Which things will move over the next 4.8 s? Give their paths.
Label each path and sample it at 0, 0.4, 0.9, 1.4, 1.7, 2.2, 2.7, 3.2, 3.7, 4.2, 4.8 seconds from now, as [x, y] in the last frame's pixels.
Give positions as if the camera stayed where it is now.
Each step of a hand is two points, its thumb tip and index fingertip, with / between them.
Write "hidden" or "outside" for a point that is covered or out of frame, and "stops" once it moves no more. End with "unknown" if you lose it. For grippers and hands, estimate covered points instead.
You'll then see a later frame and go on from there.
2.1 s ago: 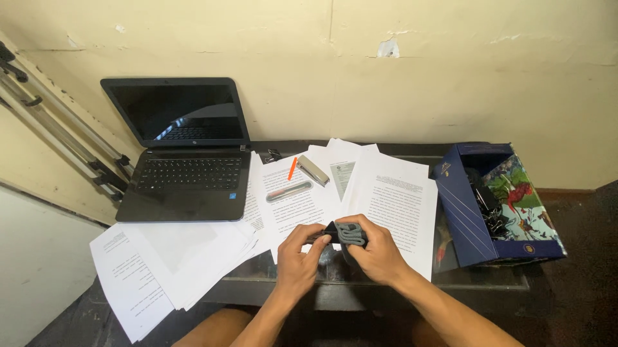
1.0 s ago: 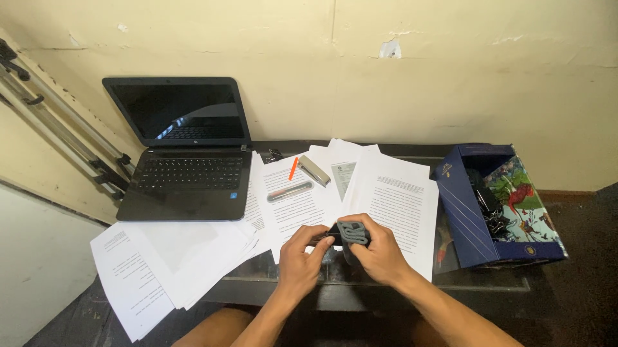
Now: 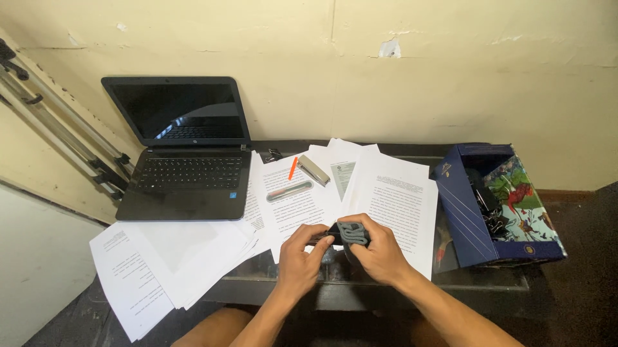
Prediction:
left hand: [329, 237]/[329, 231] [325, 234]/[325, 228] [325, 233]/[325, 227] [328, 236]/[328, 229] [326, 235]/[327, 228] [332, 238]/[331, 232] [325, 234]/[326, 228] [328, 237]/[328, 231] [326, 234]/[326, 230] [317, 235]/[314, 223] [323, 236]/[324, 226]

